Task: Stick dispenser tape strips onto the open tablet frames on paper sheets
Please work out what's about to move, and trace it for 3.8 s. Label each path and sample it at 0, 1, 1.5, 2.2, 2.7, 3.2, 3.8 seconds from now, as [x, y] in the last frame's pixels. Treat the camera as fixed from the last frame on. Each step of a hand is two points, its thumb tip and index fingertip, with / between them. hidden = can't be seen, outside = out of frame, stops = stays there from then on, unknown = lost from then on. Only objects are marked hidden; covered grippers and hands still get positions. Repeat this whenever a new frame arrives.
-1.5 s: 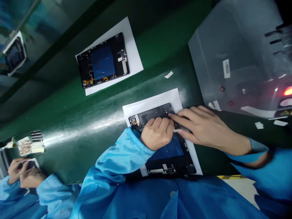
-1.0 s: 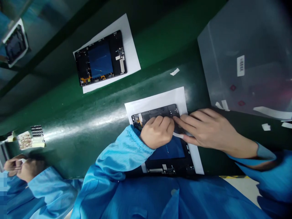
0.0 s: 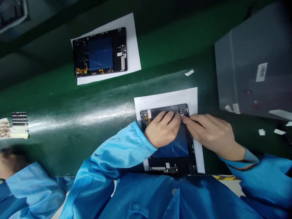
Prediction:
open tablet frame on paper sheet: [168, 140] [124, 133] [44, 135] outside outside outside hidden
open tablet frame on paper sheet: [100, 54] [100, 54] [132, 77] [180, 115] [162, 130] [171, 137] [176, 142]
white tape strip: [182, 116] [132, 107] hidden hidden hidden hidden hidden
white tape strip: hidden hidden hidden outside outside [219, 137] [149, 112]
left hand: [177, 126]/[180, 119] [112, 123]/[111, 119] [12, 138]/[36, 129] [158, 149]/[163, 145] [153, 168]/[153, 163] [152, 140]/[149, 130] [151, 129]/[151, 118]
right hand: [188, 122]/[183, 119] [164, 121]/[158, 107] unknown

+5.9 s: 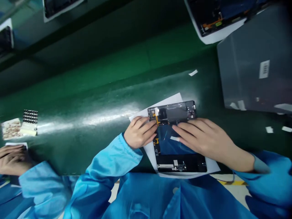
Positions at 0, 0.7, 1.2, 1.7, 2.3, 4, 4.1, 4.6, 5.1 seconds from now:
white tape strip: [175, 139] [167, 136] [167, 130] [159, 125] hidden hidden hidden hidden hidden
white tape strip: hidden hidden hidden hidden hidden [200, 132] [189, 128] [187, 133] [194, 126]
left hand: [157, 134]/[158, 127] [156, 132]/[160, 123] [157, 131]/[162, 124] [159, 128]/[164, 123] [160, 131]/[162, 126] [171, 128]/[170, 122] [184, 125]/[176, 121] [185, 116]/[182, 117] [191, 120]/[187, 118]
right hand: [187, 141]/[179, 133] [169, 131]/[164, 119] [170, 128]/[163, 123] [170, 122]/[162, 124] [170, 123]/[164, 125] [215, 138]/[211, 130] [198, 131]/[195, 122] [192, 131]/[190, 118] [196, 124]/[193, 113]

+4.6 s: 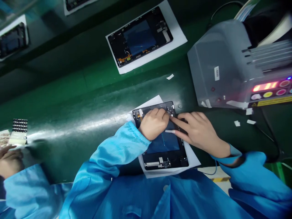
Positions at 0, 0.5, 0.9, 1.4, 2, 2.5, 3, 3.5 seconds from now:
white tape strip: [170, 131] [174, 125] [171, 126] [172, 131] [169, 113] stops
left hand: [167, 116]/[165, 117] [170, 119]/[169, 118] [167, 117]/[167, 118] [168, 122]/[168, 117] [166, 120]/[169, 115] [168, 117]/[167, 116] [120, 133]/[120, 126] [167, 116]/[165, 117]
right hand: [173, 129]/[171, 118] [176, 123]/[173, 113] [174, 124]/[171, 113] [174, 129]/[169, 118] [175, 118]/[170, 114] [171, 126]/[171, 115] [174, 129]/[173, 117] [174, 127]/[172, 118]

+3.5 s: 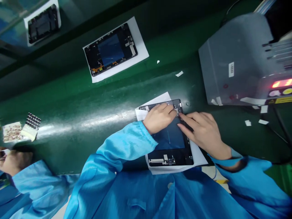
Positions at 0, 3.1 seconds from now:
open tablet frame on paper sheet: [110, 50] [164, 126]
left hand: [174, 113]/[172, 114] [150, 117]/[146, 109]

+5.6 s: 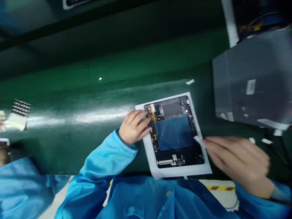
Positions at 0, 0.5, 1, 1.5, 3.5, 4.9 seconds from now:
white tape strip: hidden [161, 133] [162, 123] [156, 120] [157, 118] hidden
white tape strip: hidden hidden hidden hidden [212, 139] [172, 127]
left hand: [151, 127]/[150, 119] [153, 132]/[155, 122] [155, 124]/[157, 119] [154, 123]/[159, 120] [140, 126]/[140, 126] [171, 112]/[169, 113]

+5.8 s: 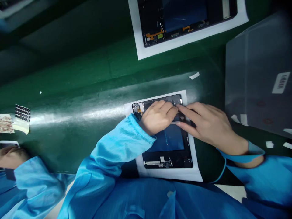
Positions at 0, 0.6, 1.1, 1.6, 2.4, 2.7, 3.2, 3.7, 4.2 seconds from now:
white tape strip: [175, 123] [180, 122] [176, 123] [173, 127] [181, 106] [176, 108] [177, 108] [177, 109] [177, 110]
left hand: [176, 110]/[174, 110] [174, 111]/[173, 110] [174, 112]/[173, 111] [175, 116]/[177, 110] [174, 122]/[176, 111] [175, 121]/[176, 110] [175, 122]/[176, 111] [176, 121]/[176, 110] [125, 146]/[132, 133]
right hand: [177, 122]/[179, 107] [181, 122]/[181, 108] [179, 122]/[178, 108] [176, 125]/[179, 110] [187, 115]/[181, 107] [181, 115]/[177, 110] [182, 116]/[177, 111] [180, 121]/[175, 112] [178, 131]/[180, 116]

